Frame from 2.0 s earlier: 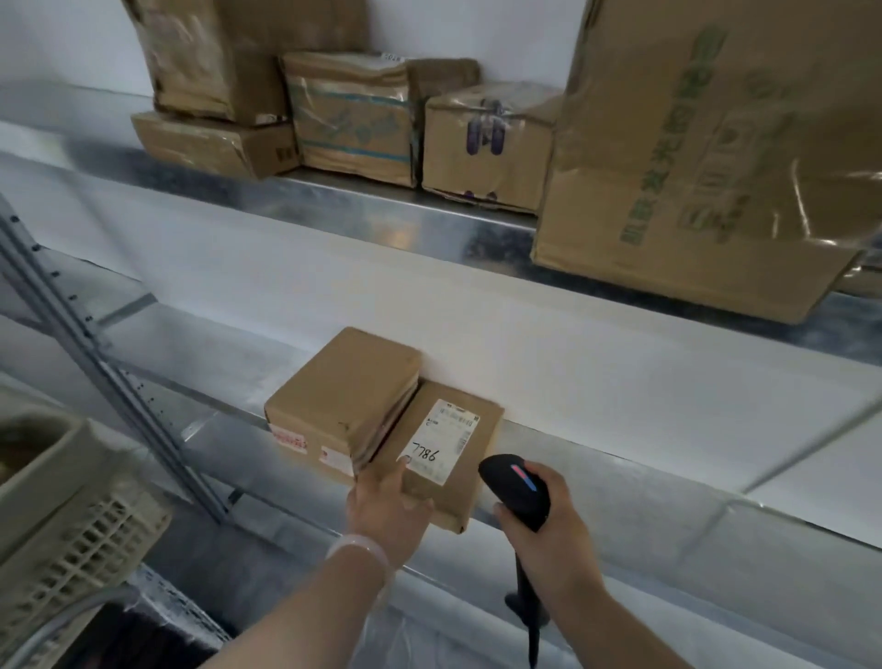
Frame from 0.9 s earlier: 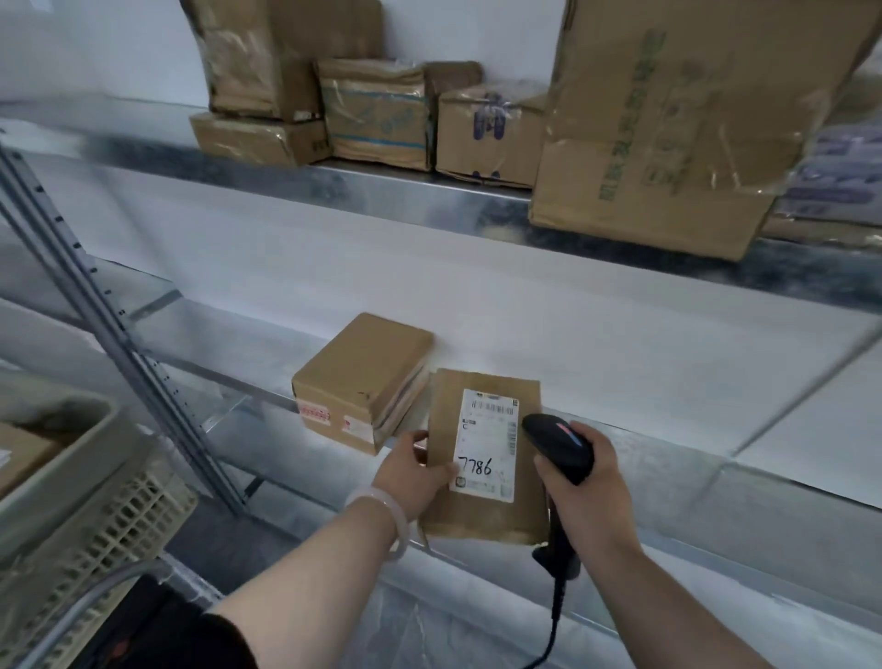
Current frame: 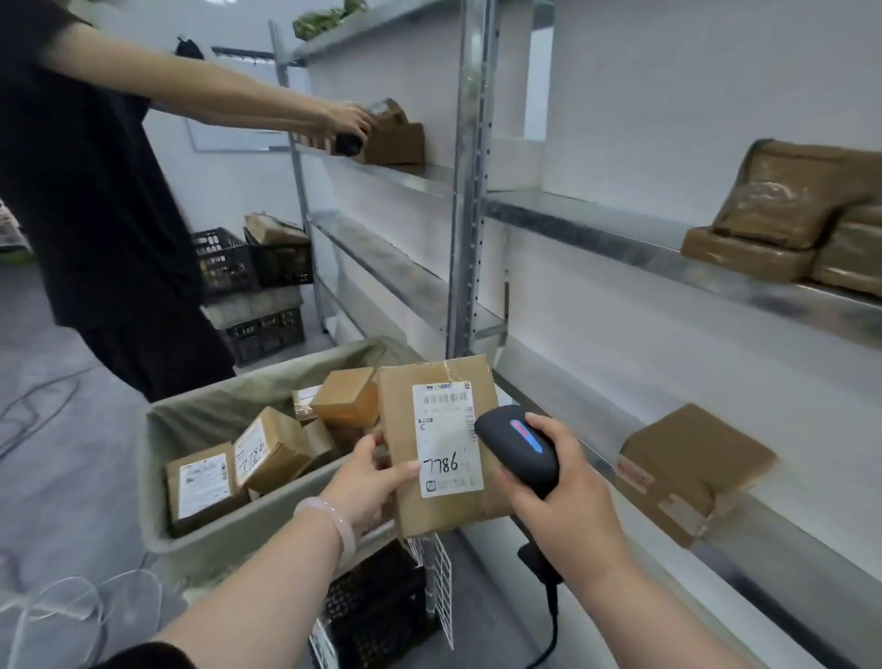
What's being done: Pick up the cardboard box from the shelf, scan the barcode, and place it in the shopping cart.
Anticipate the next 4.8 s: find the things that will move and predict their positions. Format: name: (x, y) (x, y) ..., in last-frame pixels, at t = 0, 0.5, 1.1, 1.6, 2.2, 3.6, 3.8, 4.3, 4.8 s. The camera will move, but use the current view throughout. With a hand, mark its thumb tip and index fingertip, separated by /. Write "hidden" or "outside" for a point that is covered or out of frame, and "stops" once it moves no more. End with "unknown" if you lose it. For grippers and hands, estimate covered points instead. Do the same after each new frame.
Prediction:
black barcode scanner: (521, 457) (385, 444) (350, 439) (310, 428) (269, 385) (532, 373) (721, 375) outside hidden
flat cardboard box marked 7786: (444, 444) (338, 437) (323, 437) (282, 447) (226, 429) (225, 414) stops
left hand: (424, 464)/(398, 434) (321, 457)/(289, 432) (292, 460)/(274, 439) (239, 465)/(230, 448) (191, 410)/(179, 421) (506, 374)/(496, 312) (676, 374)/(664, 291) outside outside
right hand: (500, 476)/(522, 422) (363, 468)/(384, 413) (327, 463)/(352, 412) (290, 445)/(311, 402) (254, 399)/(267, 367) (500, 380)/(541, 340) (672, 381)/(740, 333) unknown

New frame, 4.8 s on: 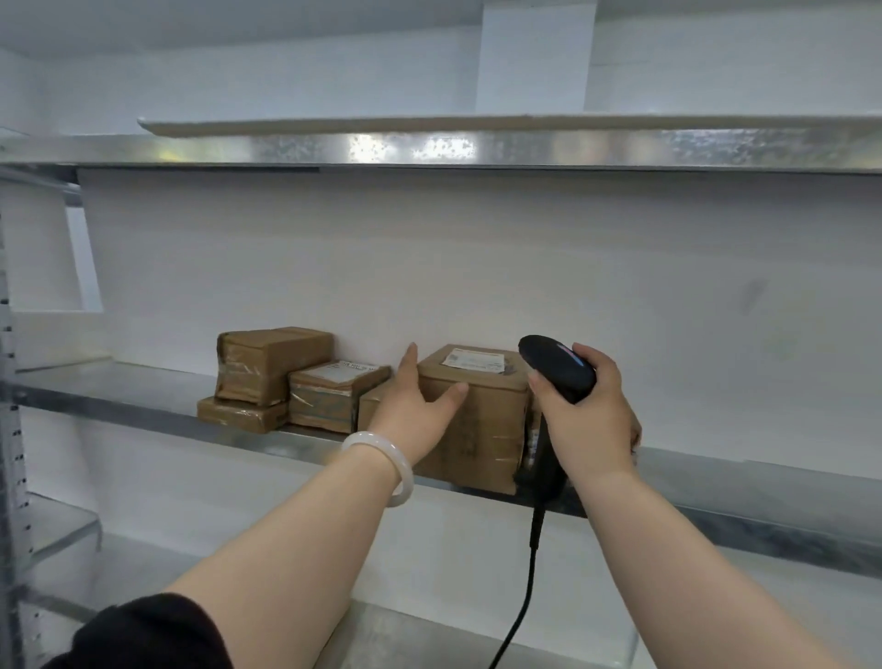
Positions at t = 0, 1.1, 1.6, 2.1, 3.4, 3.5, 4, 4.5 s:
black barcode scanner: (558, 379) (467, 531) outside outside outside outside outside outside
large cardboard box with green print: (475, 414) (371, 475) (267, 540) (29, 665) outside outside outside outside
left hand: (462, 378)/(414, 339) (329, 482)/(332, 420) (211, 640)/(242, 509) outside/(18, 637) outside outside outside outside
right hand: (536, 372)/(572, 343) (418, 541)/(490, 470) outside/(356, 642) outside outside outside outside outside

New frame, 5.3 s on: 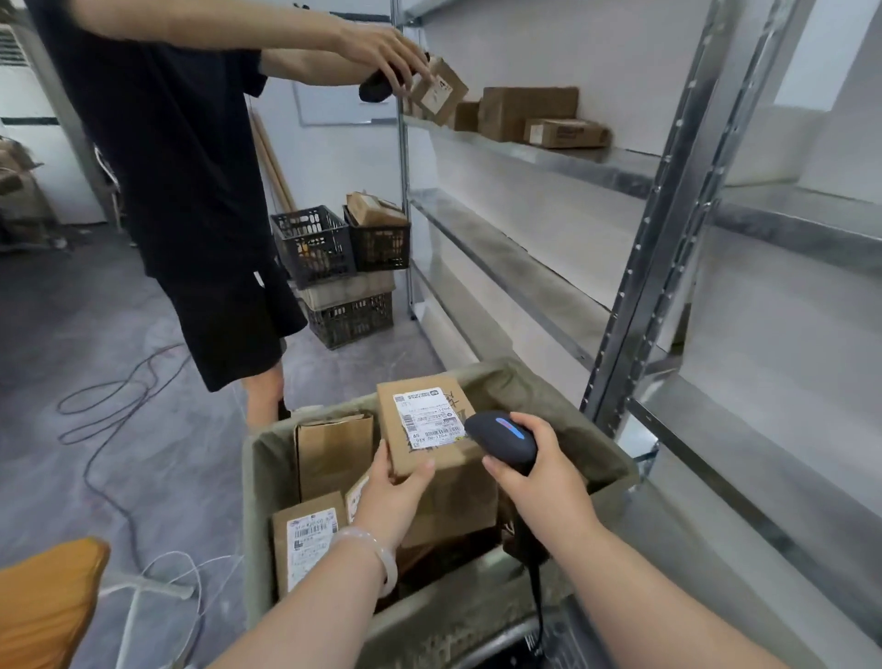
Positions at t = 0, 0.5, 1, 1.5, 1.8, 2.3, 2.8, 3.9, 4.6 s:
black barcode scanner: (506, 444) (519, 436) (754, 520) hidden hidden hidden hidden hidden hidden
left hand: (437, 457)/(402, 432) (432, 437)/(392, 391) (630, 490)/(579, 401) unknown
right hand: (483, 462)/(508, 420) (497, 450)/(526, 411) (709, 528)/(764, 477) unknown

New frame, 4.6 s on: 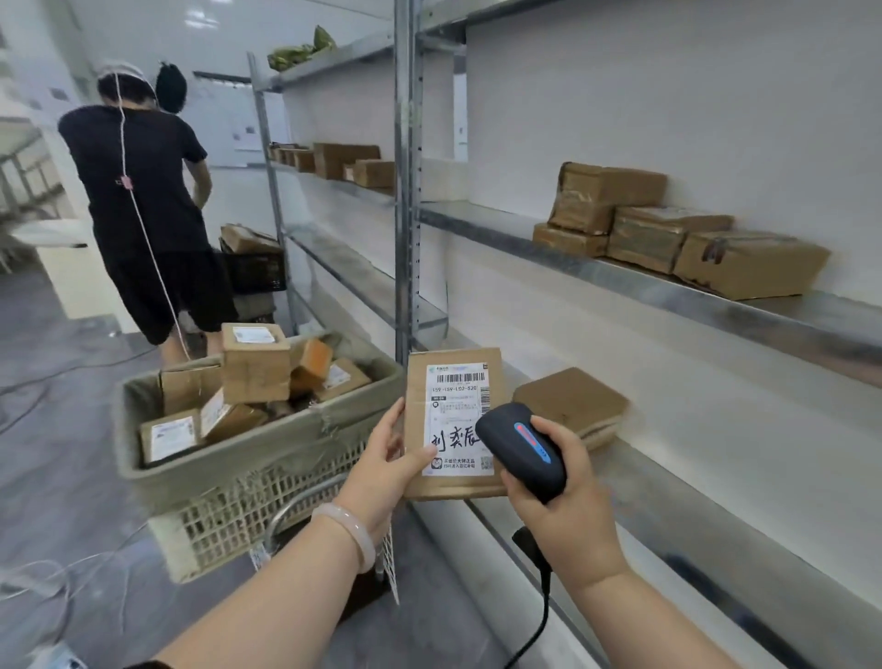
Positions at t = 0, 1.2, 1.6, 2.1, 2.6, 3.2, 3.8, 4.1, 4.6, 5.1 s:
black barcode scanner: (525, 455) (331, 396) (319, 388) (221, 392) (200, 366) (220, 360) (369, 397) (483, 419) (602, 423) (596, 415)
cardboard box with purple-and-white tape: (455, 421) (311, 412) (302, 408) (195, 416) (172, 406) (161, 422) stops
left hand: (441, 452)/(409, 402) (295, 424)/(266, 394) (279, 417)/(254, 390) (169, 421)/(141, 410) (165, 380)/(130, 389) (185, 392)/(165, 372) (346, 403)/(349, 367) (452, 419)/(458, 382) (552, 402)/(542, 378) (580, 421)/(555, 382)
right hand: (502, 480)/(526, 426) (315, 412)/(335, 376) (303, 403)/(322, 367) (205, 409)/(224, 375) (191, 376)/(201, 350) (207, 373)/(219, 345) (353, 410)/(372, 379) (463, 428)/(489, 400) (586, 423)/(612, 408) (579, 415)/(603, 401)

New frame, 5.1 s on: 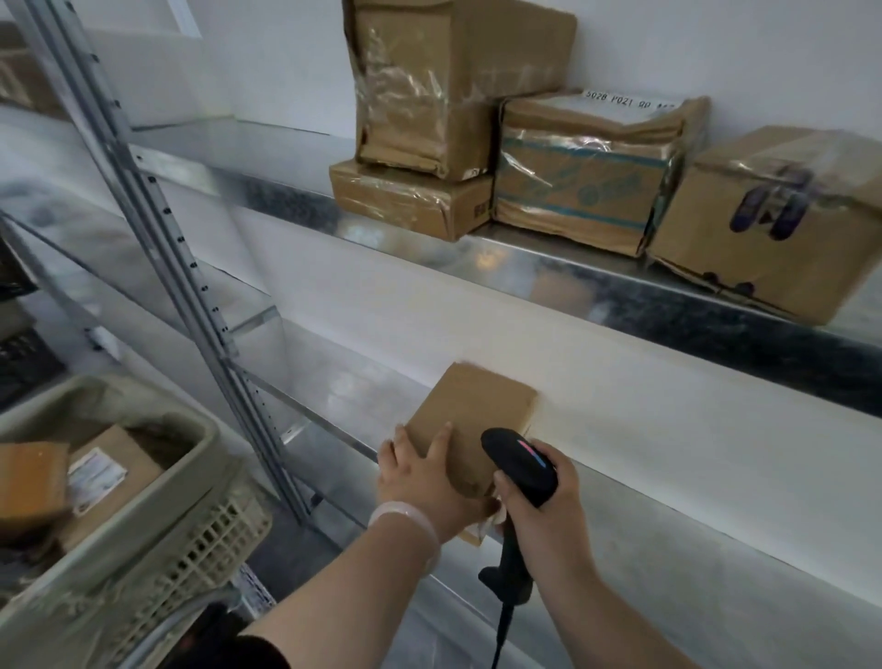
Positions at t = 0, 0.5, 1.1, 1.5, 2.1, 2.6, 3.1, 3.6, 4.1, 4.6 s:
black barcode scanner: (521, 475) (446, 463) (198, 529) (278, 481) (181, 515) (78, 582) (155, 523) (115, 454) (80, 433) (88, 451)
cardboard box with red-printed tape: (469, 435) (376, 449) (243, 449) (212, 451) (122, 441) (63, 458) (100, 483) (50, 465) (26, 441) (44, 446)
left hand: (498, 489)/(447, 418) (329, 494)/(328, 460) (191, 553)/(148, 472) (96, 553)/(107, 479) (48, 515)/(12, 484) outside (21, 554)/outside outside outside (0, 488)/outside
right hand: (496, 481)/(525, 446) (417, 466)/(455, 427) (168, 572)/(200, 485) (246, 493)/(281, 439) (157, 563)/(167, 482) (42, 650)/(56, 540) (131, 575)/(134, 494) (89, 483)/(105, 427) (55, 453)/(81, 408) (63, 475)/(85, 426)

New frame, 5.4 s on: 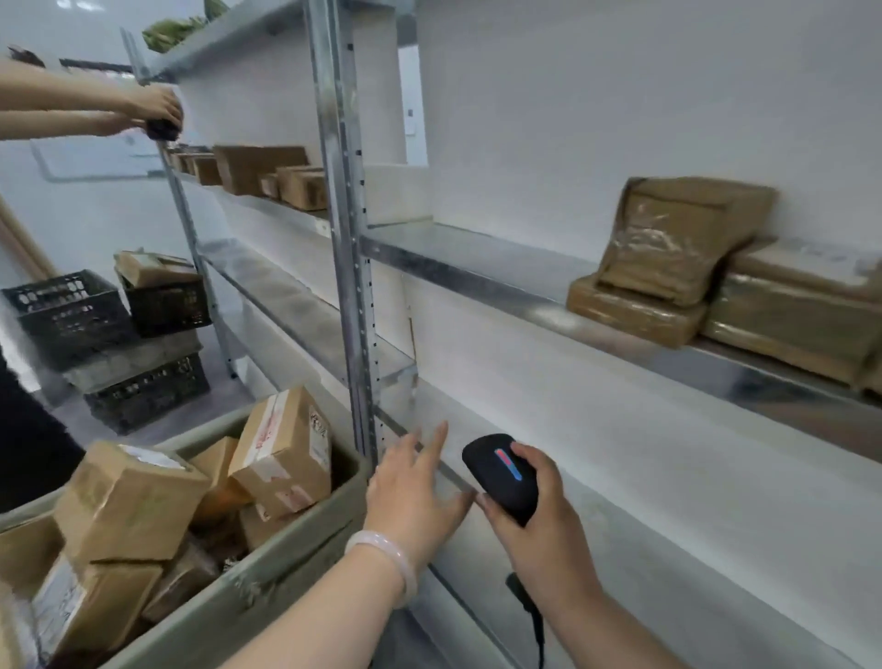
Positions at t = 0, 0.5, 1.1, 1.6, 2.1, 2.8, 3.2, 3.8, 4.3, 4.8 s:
black barcode scanner: (504, 481) outside outside outside outside outside (781, 659) outside outside outside
small cardboard box with dark-printed tape: hidden outside outside outside outside (802, 606) (666, 645) outside outside outside
left hand: (473, 478)/(439, 411) (831, 511)/(790, 374) outside outside outside (730, 616)/(699, 570) outside/(548, 533) outside/(452, 603) outside/(427, 629) outside/(341, 642)
right hand: (475, 505)/(507, 450) (856, 567)/outside outside outside outside outside (718, 668)/(793, 604) outside outside outside/(460, 656)

